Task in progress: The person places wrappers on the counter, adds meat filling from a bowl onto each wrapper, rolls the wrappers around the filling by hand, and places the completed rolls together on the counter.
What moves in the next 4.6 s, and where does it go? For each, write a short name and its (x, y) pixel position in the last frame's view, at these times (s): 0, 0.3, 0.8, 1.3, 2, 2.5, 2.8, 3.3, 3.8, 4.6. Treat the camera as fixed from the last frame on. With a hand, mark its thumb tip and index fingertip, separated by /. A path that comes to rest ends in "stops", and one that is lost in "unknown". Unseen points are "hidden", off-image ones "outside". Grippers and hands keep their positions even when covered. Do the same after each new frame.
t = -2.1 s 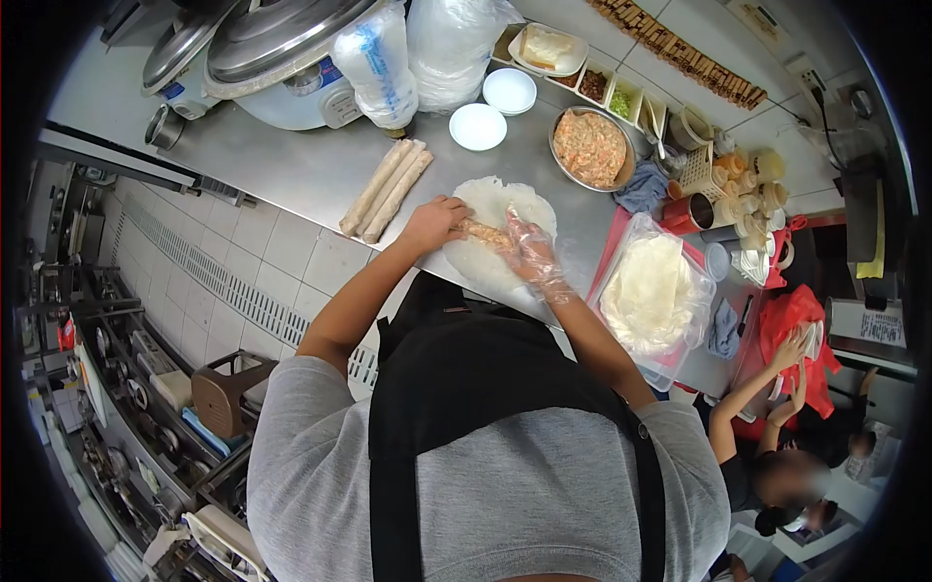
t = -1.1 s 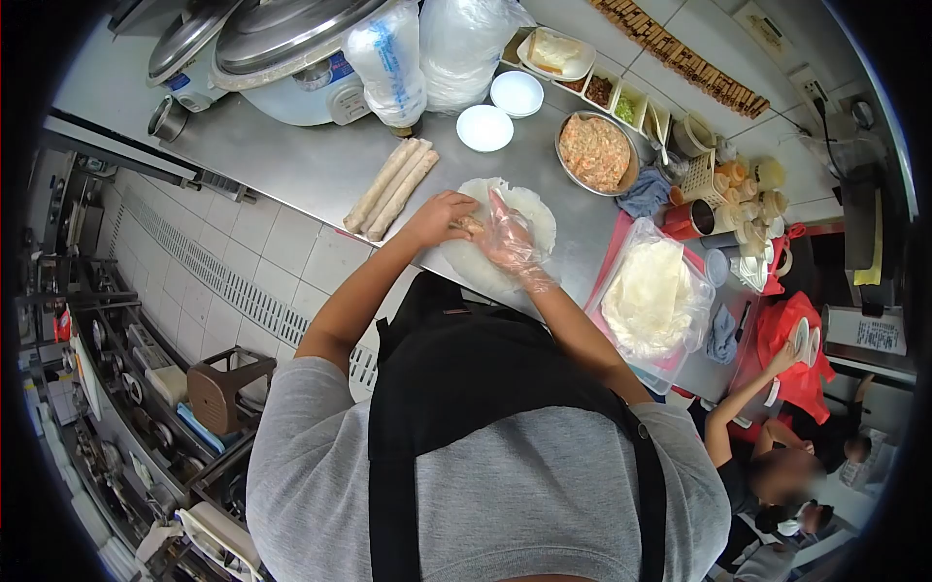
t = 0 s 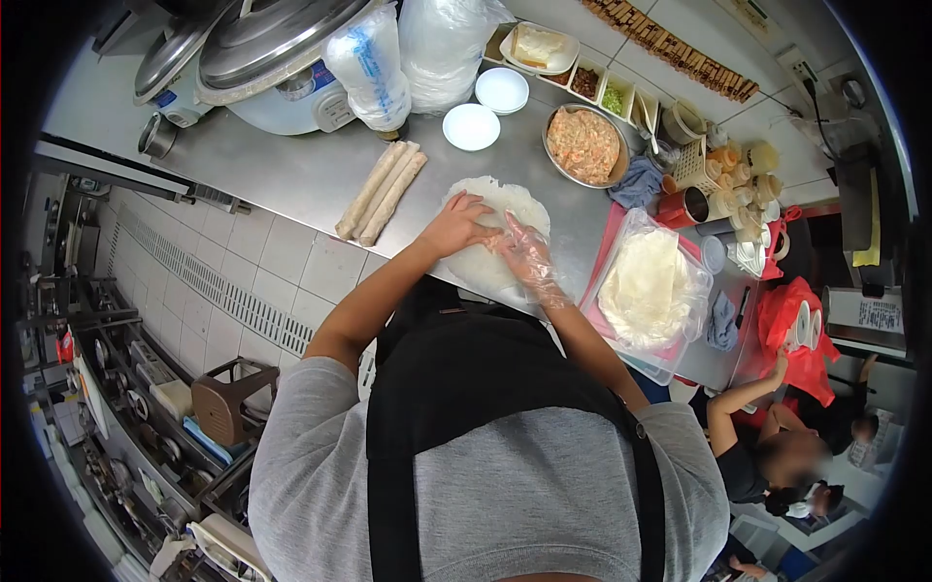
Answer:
left hand: (484, 247)/(500, 230) (472, 255)/(487, 217) (473, 256)/(487, 220) (476, 260)/(486, 215) (478, 263)/(488, 217) (501, 255)/(516, 236) (488, 255)/(496, 216) (491, 256)/(503, 224) (510, 255)/(520, 238) (450, 238)/(462, 184)
right hand: (497, 250)/(509, 207) (489, 247)/(499, 204) (512, 258)/(522, 214) (489, 242)/(502, 199) (519, 261)/(535, 218) (517, 254)/(545, 214) (502, 255)/(523, 207) (525, 265)/(543, 219) (534, 255)/(550, 220) (469, 236)/(468, 196)

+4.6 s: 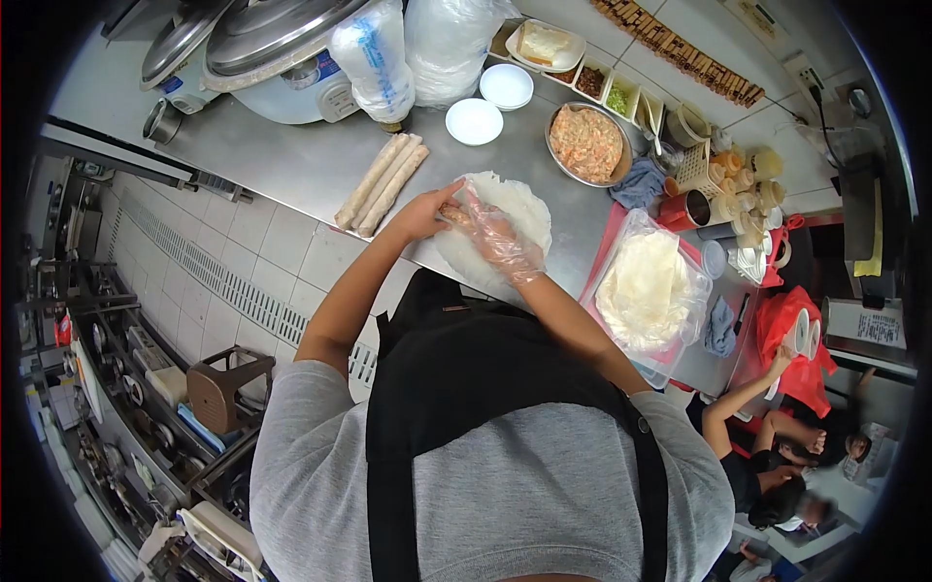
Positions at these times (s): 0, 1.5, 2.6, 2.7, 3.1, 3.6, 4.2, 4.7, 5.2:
left hand: (448, 231)/(463, 178) (510, 255)/(537, 214) (514, 261)/(537, 205) (518, 262)/(542, 208) (504, 247)/(521, 198) (469, 237)/(478, 189) (485, 236)/(498, 180) (509, 247)/(533, 207) (504, 248)/(530, 217)
right hand: (468, 229)/(468, 190) (521, 257)/(535, 217) (535, 262)/(547, 225) (539, 263)/(546, 236) (607, 189)/(608, 191) (531, 222)/(534, 204) (505, 250)/(510, 215) (523, 259)/(535, 219) (527, 249)/(545, 211)

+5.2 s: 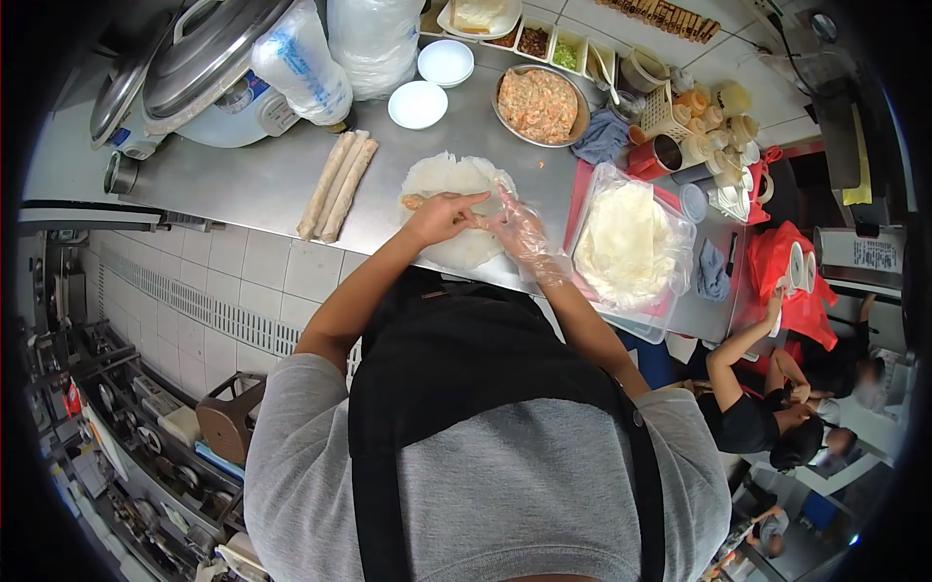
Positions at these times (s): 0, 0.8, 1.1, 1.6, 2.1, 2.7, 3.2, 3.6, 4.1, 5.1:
left hand: (469, 226)/(489, 191) (476, 230)/(490, 188) (489, 235)/(502, 194) (427, 262)/(432, 240) (433, 221)/(445, 191) (409, 211)/(420, 177) (404, 208)/(404, 194) (407, 212)/(416, 186) (401, 208)/(405, 205) (454, 170)/(462, 152)
right hand: (493, 224)/(503, 182) (510, 238)/(518, 190) (507, 227)/(527, 179) (485, 236)/(489, 188) (509, 233)/(516, 189) (516, 236)/(527, 191) (523, 235)/(537, 197) (515, 233)/(536, 193) (517, 232)/(543, 193) (536, 232)/(565, 198)

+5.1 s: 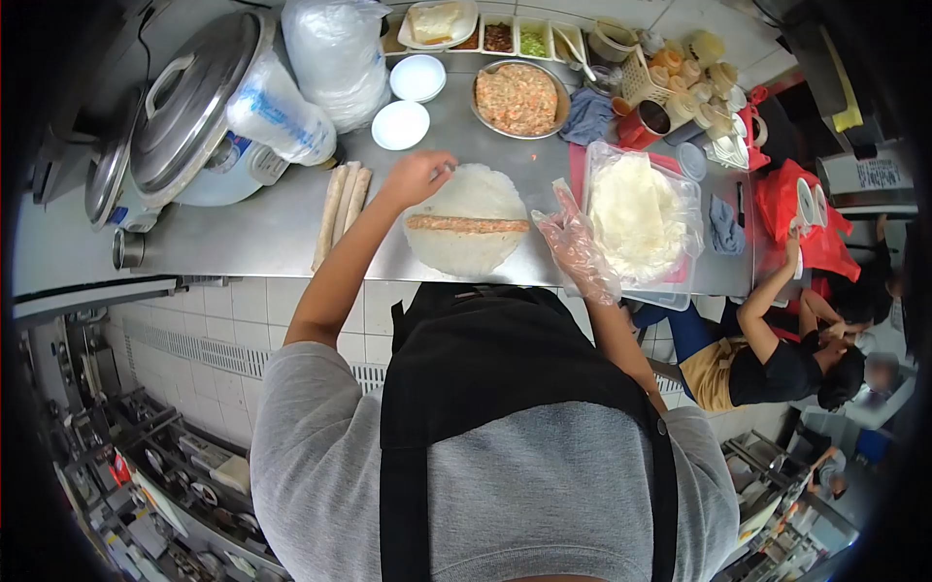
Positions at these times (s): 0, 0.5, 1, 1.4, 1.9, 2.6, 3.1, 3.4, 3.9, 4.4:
left hand: (449, 181)/(453, 162) (417, 234)/(420, 205) (439, 234)/(444, 201) (435, 232)/(441, 207) (434, 271)/(439, 259) (432, 217)/(436, 209) (452, 211)/(459, 175) (440, 229)/(443, 182) (468, 243)/(469, 211) (502, 254)/(501, 232)
right hand: (541, 226)/(562, 186) (513, 240)/(514, 195) (511, 242)/(516, 192) (522, 238)/(523, 193) (519, 231)/(520, 192) (497, 238)/(499, 194) (485, 225)/(479, 181) (468, 233)/(463, 187) (484, 159)/(471, 157) (491, 164)/(473, 164)

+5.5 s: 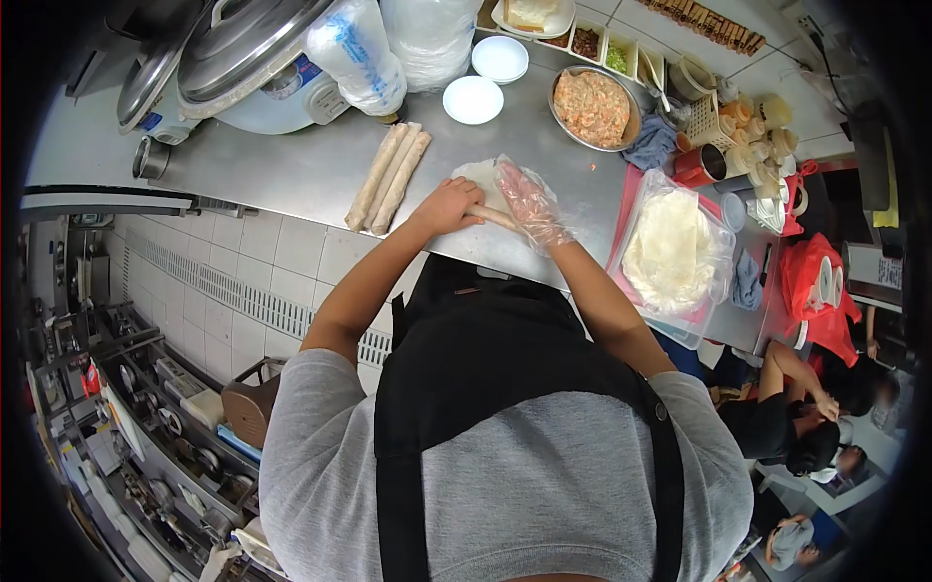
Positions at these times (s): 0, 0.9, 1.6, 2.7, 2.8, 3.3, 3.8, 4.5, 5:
thin round spring roll wrapper: (492, 210) (500, 207) (510, 201) (504, 192) stops
left hand: (479, 223)/(479, 205) (471, 210)/(468, 198) (482, 205)/(480, 195) (533, 199)/(529, 188) (517, 202)/(516, 188) (515, 199)/(504, 181) (529, 209)/(526, 186) (511, 197)/(503, 168) (517, 184)/(501, 164)
right hand: (501, 183)/(502, 165) (533, 236)/(538, 224) (542, 221)/(542, 214) (545, 218)/(541, 207) (548, 218)/(545, 209) stops

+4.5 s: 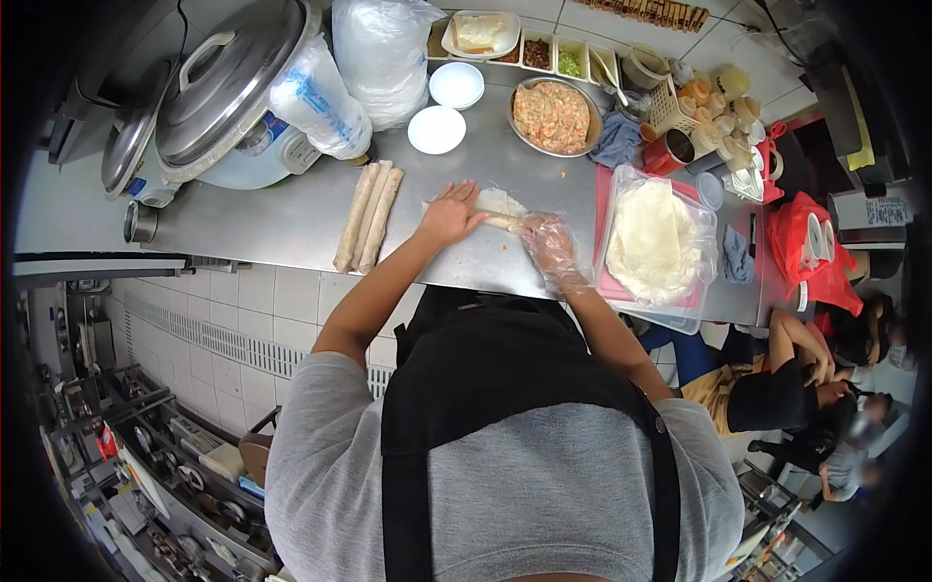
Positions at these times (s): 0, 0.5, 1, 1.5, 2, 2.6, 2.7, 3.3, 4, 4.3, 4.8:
thin round spring roll wrapper: (482, 214) (482, 215) (477, 215) (478, 214) (479, 201) (485, 190) (485, 201) (495, 190) (514, 179) (514, 204) (508, 215)
left hand: (486, 218)/(475, 191) (489, 204)/(472, 188) (477, 212)/(456, 194) (463, 217)/(452, 206) (463, 202)/(463, 193) (491, 200)/(491, 186) (491, 211)/(493, 196) (534, 225)/(534, 204) (561, 192)/(553, 181) (570, 202)/(566, 192) (560, 209)/(553, 201)
right hand: (522, 231)/(526, 223) (522, 232)/(526, 224) (507, 232)/(506, 223) (510, 233)/(509, 221) (505, 211)/(503, 203) (505, 203)/(505, 186) (506, 212)/(505, 195) (542, 219)/(547, 212) (550, 178)/(550, 171) (555, 181)/(548, 165) (543, 193)/(536, 181)

